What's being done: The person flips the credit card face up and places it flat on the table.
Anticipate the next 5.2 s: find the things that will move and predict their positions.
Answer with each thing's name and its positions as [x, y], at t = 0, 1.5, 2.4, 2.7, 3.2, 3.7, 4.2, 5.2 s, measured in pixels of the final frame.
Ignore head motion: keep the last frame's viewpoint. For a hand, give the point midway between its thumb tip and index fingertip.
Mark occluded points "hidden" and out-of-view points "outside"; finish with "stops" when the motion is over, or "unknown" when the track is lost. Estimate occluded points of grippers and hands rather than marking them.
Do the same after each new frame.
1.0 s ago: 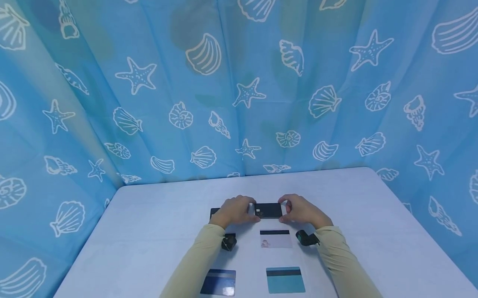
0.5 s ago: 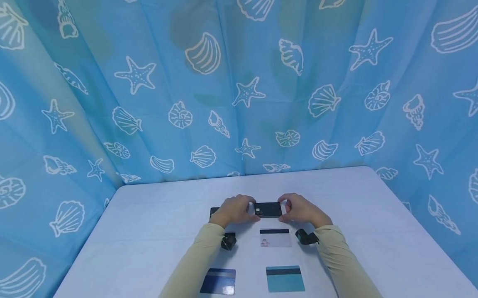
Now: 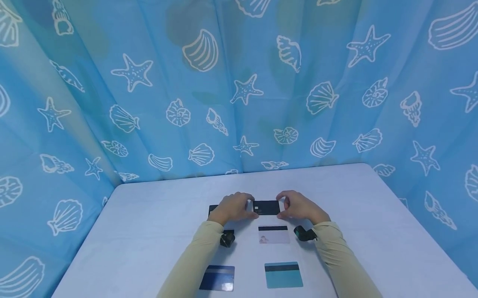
left hand: [259, 206] [237, 204] [222, 214] [220, 217] [215, 223] [213, 232] stops
right hand: [279, 206] [267, 194] [250, 206] [246, 209] [239, 219] [236, 226] [235, 233] [235, 235]

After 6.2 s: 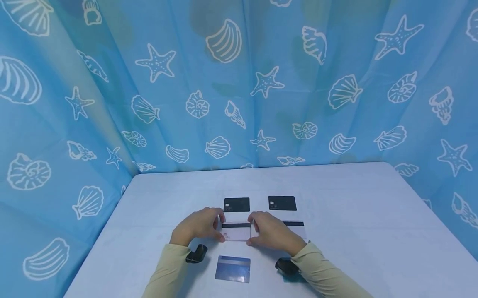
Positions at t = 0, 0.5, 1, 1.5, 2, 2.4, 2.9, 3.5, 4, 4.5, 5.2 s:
pale pink floral card: [236, 232] [237, 230] [238, 228] [239, 226] [240, 226] [240, 225] [240, 225] [238, 224] [240, 223] [241, 223] [243, 222]
left hand: [230, 228] [234, 225] [239, 223] [244, 224] [248, 224] [248, 224] [249, 223] [246, 222] [245, 220] [246, 220] [247, 216]

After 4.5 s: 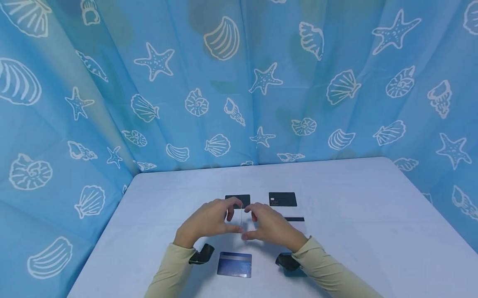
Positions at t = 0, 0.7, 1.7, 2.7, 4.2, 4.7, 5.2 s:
left hand: [247, 216] [247, 213] [239, 209] [231, 213] [231, 223] stops

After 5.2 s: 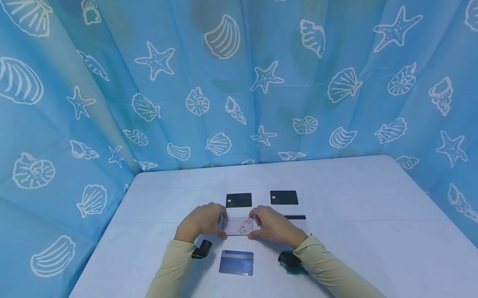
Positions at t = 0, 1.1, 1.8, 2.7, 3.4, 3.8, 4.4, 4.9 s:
left hand: [232, 225] [232, 225] [243, 197] [273, 205] [280, 216] [282, 220] stops
right hand: [251, 225] [252, 221] [273, 189] [297, 200] [300, 219] stops

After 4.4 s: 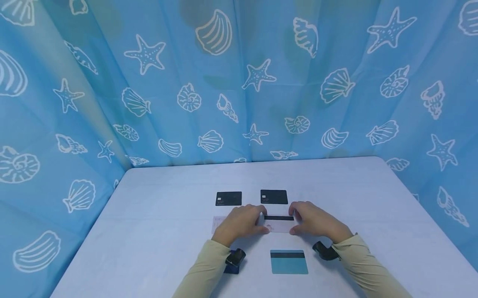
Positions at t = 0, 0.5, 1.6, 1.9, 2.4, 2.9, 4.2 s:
left hand: [271, 219] [270, 220] [269, 219] [269, 219] [272, 215] [278, 214] [282, 215]
right hand: [291, 222] [290, 222] [290, 221] [291, 221] [291, 217] [288, 215] [284, 214]

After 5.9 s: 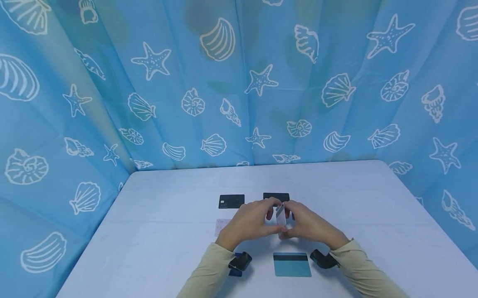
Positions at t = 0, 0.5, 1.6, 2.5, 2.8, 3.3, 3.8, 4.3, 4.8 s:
left hand: [285, 214] [285, 214] [284, 209] [281, 207] [279, 205] [274, 206] [271, 209] [270, 214] [270, 219]
right hand: [281, 221] [281, 221] [283, 218] [287, 218] [289, 216] [292, 215] [293, 217] [293, 219] [293, 223]

